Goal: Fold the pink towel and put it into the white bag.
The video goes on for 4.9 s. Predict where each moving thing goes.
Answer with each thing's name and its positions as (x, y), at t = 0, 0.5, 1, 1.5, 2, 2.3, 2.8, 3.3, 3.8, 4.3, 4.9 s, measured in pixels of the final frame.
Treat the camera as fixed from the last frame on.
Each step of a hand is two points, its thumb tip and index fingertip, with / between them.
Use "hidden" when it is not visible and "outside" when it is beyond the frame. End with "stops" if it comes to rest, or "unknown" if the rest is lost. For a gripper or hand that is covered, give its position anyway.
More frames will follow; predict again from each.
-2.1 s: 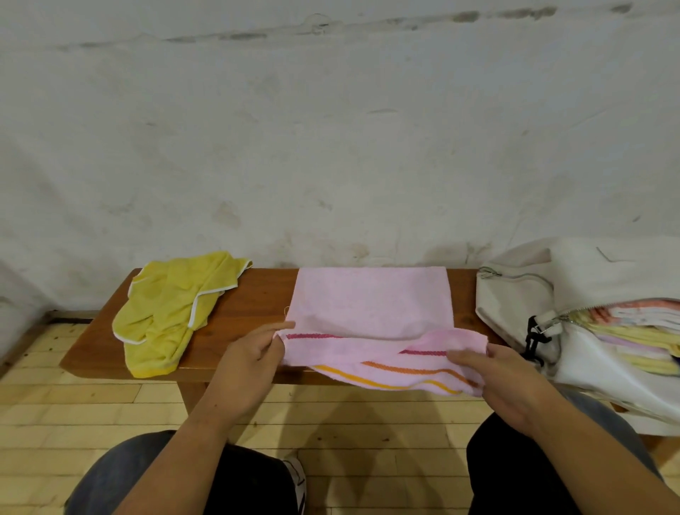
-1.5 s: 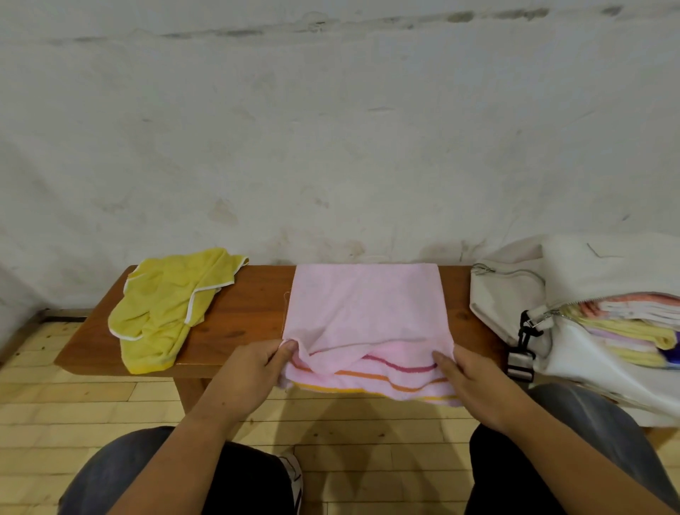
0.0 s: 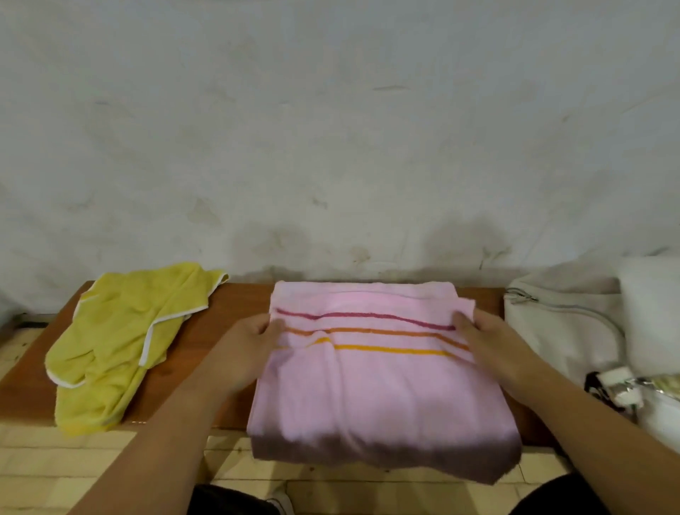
pink striped towel: (377, 377) (387, 381) (388, 377) (390, 375) (387, 370) (383, 369) (386, 364) (386, 363) (385, 354) (383, 279) (371, 386)
left hand: (283, 313)/(289, 337) (282, 350)/(282, 362) (289, 300)/(289, 307) (282, 301)/(281, 298) (280, 302)/(273, 303) (262, 287)/(272, 286) (261, 292)/(271, 285) (258, 282)/(267, 279) (241, 245)/(247, 240) (129, 256)/(132, 226) (226, 444)/(237, 434)
right hand: (454, 316)/(441, 322) (476, 339)/(474, 361) (458, 291)/(455, 312) (455, 293)/(457, 296) (459, 287)/(465, 291) (459, 287)/(459, 284) (479, 265)/(478, 300) (471, 264)/(465, 292) (501, 227)/(502, 264) (645, 210)/(608, 210) (523, 438)/(509, 413)

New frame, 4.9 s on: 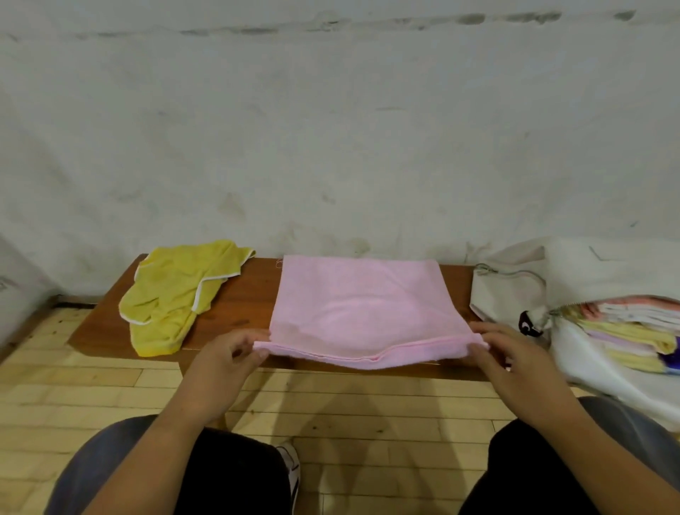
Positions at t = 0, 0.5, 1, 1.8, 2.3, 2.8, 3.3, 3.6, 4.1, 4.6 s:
pink striped towel: (367, 313) (367, 335) (371, 328) (365, 322) (373, 323) (367, 325) stops
left hand: (267, 348)/(274, 341) (266, 355)/(268, 360) (276, 290)/(276, 293) (277, 282)/(276, 287) (306, 283)/(303, 281) (362, 278)/(364, 279) (357, 272)/(359, 264) (353, 297)/(343, 274) (322, 292)/(308, 268) (297, 342)/(299, 322)
right hand: (469, 346)/(462, 335) (471, 355)/(483, 379) (462, 287)/(460, 304) (437, 274)/(435, 291) (427, 276)/(432, 280) (439, 281)/(433, 280) (410, 294)/(413, 270) (381, 302)/(391, 277) (429, 307)/(444, 288) (453, 337)/(467, 353)

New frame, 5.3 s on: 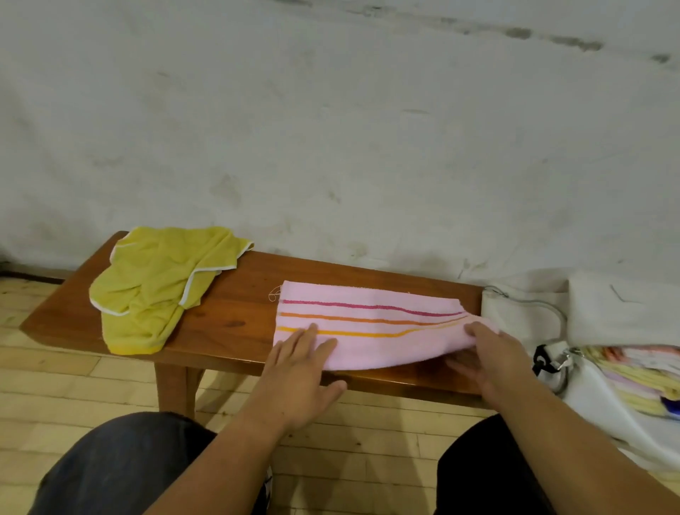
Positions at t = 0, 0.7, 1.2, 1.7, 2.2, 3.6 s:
pink striped towel: (377, 328) (369, 318) (364, 317) (369, 320) (368, 321) outside
left hand: (346, 376)/(335, 329) (324, 294)/(325, 296) (327, 295)/(319, 281) (328, 297)/(320, 285) (326, 305)/(314, 284) outside
right hand: (465, 330)/(469, 325) (337, 361)/(334, 346) (367, 334)/(377, 306) (394, 301)/(406, 302) (390, 309)/(397, 315) outside

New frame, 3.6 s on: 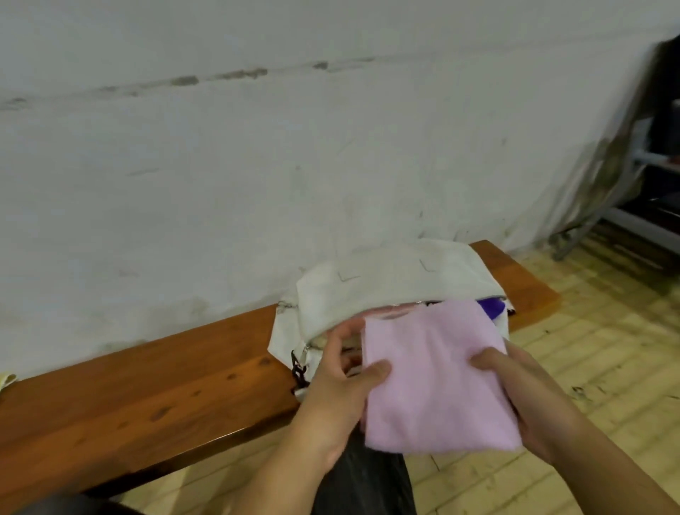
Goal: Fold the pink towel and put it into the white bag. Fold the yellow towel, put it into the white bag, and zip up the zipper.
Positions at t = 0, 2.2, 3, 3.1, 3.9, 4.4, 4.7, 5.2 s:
pink striped towel: (438, 378) (452, 295) (492, 299) (492, 297) (446, 323) hidden hidden hidden
yellow towel with white trim: (6, 380) (6, 380) (6, 380) (6, 380) (6, 380) (6, 380) (6, 380) outside
left hand: (391, 363)/(367, 320) (448, 279)/(443, 280) (438, 314)/(435, 307) (440, 318)/(438, 309) (334, 369)/(347, 347) (110, 446)/(123, 420) outside (67, 443)/(79, 431)
right hand: (469, 359)/(456, 341) (461, 307)/(462, 298) (440, 312)/(438, 310) (445, 309)/(443, 305) (347, 362)/(341, 357) (185, 409)/(181, 404) (147, 439)/(144, 433) (143, 445)/(138, 421)

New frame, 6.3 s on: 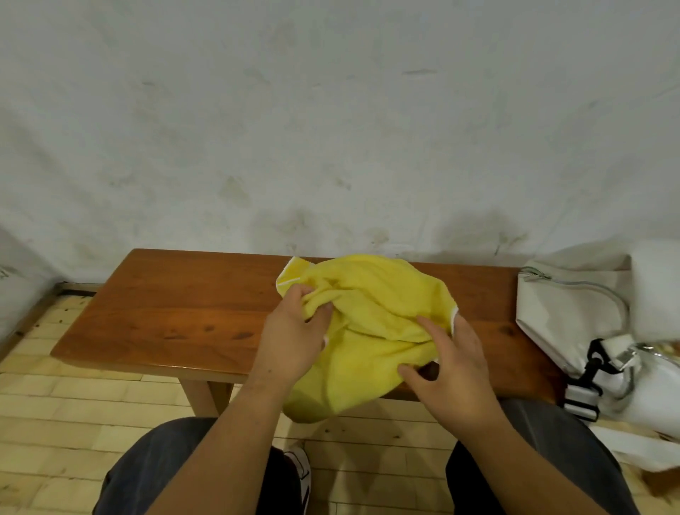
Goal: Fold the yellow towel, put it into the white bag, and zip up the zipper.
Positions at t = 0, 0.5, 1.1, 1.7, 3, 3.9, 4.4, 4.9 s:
yellow towel with white trim: (363, 327) (364, 316) (380, 318) (394, 332) (405, 331) (415, 382) (411, 374) (390, 383)
left hand: (328, 302)/(322, 298) (432, 360)/(430, 346) (365, 299)/(372, 298) (345, 296)/(367, 305) (350, 303)/(358, 313) (286, 370)/(297, 374) (295, 373)/(303, 374) (383, 391)/(388, 400)
right hand: (398, 365)/(417, 314) (423, 349)/(422, 339) (429, 331)/(451, 316) (476, 296)/(438, 295) (466, 321)/(449, 320) (556, 366)/(522, 356) (511, 375)/(494, 333) (413, 411)/(401, 346)

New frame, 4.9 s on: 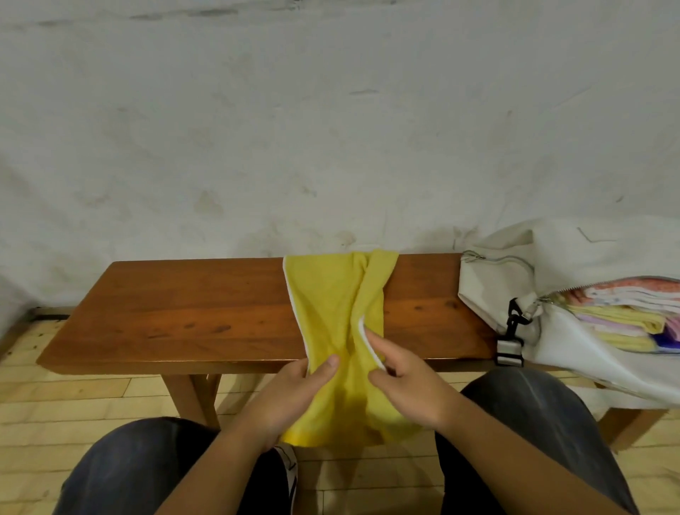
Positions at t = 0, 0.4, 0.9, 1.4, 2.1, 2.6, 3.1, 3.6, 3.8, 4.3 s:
yellow towel with white trim: (342, 340) (334, 321) (340, 317) (355, 310) (359, 301) (366, 309) (362, 316) (366, 346) (363, 345) (333, 365)
left hand: (340, 352)/(347, 363) (341, 346)/(346, 358) (344, 353)/(349, 361) (343, 358)/(346, 366) (347, 370)/(348, 377) (352, 368)/(355, 373) (352, 351)/(359, 366) (307, 347)/(315, 350) (268, 352)/(277, 353) (235, 384)/(241, 382)
right hand: (368, 369)/(355, 317) (361, 307)/(350, 321) (385, 252)/(387, 240) (397, 256)/(391, 264) (384, 221)/(375, 200) (427, 230)/(437, 212) (379, 333)/(381, 358) (444, 366)/(432, 366) (472, 371)/(468, 374) (439, 399)/(423, 400)

